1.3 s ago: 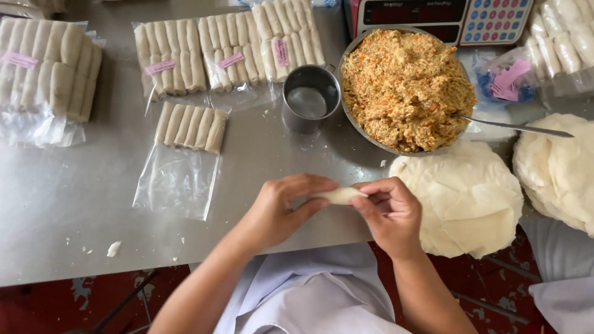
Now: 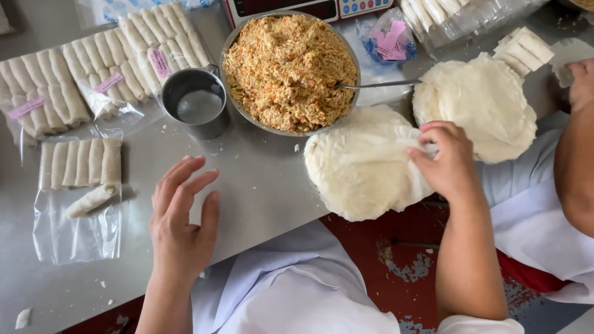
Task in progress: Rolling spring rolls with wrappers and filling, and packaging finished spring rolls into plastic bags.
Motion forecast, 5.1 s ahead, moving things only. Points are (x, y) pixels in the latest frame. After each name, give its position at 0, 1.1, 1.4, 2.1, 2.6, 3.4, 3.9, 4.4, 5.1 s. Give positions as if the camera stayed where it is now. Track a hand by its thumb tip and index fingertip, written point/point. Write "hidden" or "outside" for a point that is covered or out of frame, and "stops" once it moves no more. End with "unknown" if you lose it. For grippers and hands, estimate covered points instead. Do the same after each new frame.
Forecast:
thin round wrapper: (373, 160) (233, 220) (230, 211) stops
metal fork: (376, 85) (376, 85) (376, 85) (376, 85) (376, 85) (376, 85) (397, 98) (384, 96) (270, 214)
scoop of orange filling: hidden hidden hidden hidden hidden hidden hidden (327, 77) (231, 224)
left hand: (208, 195)/(211, 175) (202, 208)/(197, 209) (212, 218)/(211, 196) (244, 180)/(246, 160) (222, 119)/(209, 113) (244, 220)/(213, 186) (230, 222)/(207, 194) (221, 225)/(212, 200) (193, 261)/(173, 238)
right hand: (409, 153)/(420, 140) (253, 192)/(243, 164) (245, 199)/(235, 179) (263, 203)/(262, 194) (263, 200)/(253, 184) (376, 113)/(375, 96) (427, 108)/(414, 97) (400, 108)/(395, 94) (296, 209)/(290, 211)

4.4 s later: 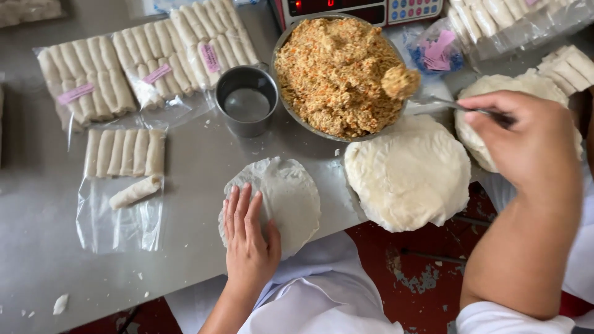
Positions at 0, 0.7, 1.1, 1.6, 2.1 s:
metal fork: (447, 104) (310, 216) (307, 184) (298, 182) (403, 102)
scoop of orange filling: (400, 82) (274, 223) stops
left hand: (264, 223)/(259, 197) (239, 258)/(224, 234) (250, 257)/(229, 231) (256, 261)/(243, 237) (261, 255)/(265, 256)
right hand: (466, 118)/(461, 103) (340, 213)/(332, 214) (336, 187)/(328, 186) (333, 186)/(315, 186) (417, 135)/(406, 112)

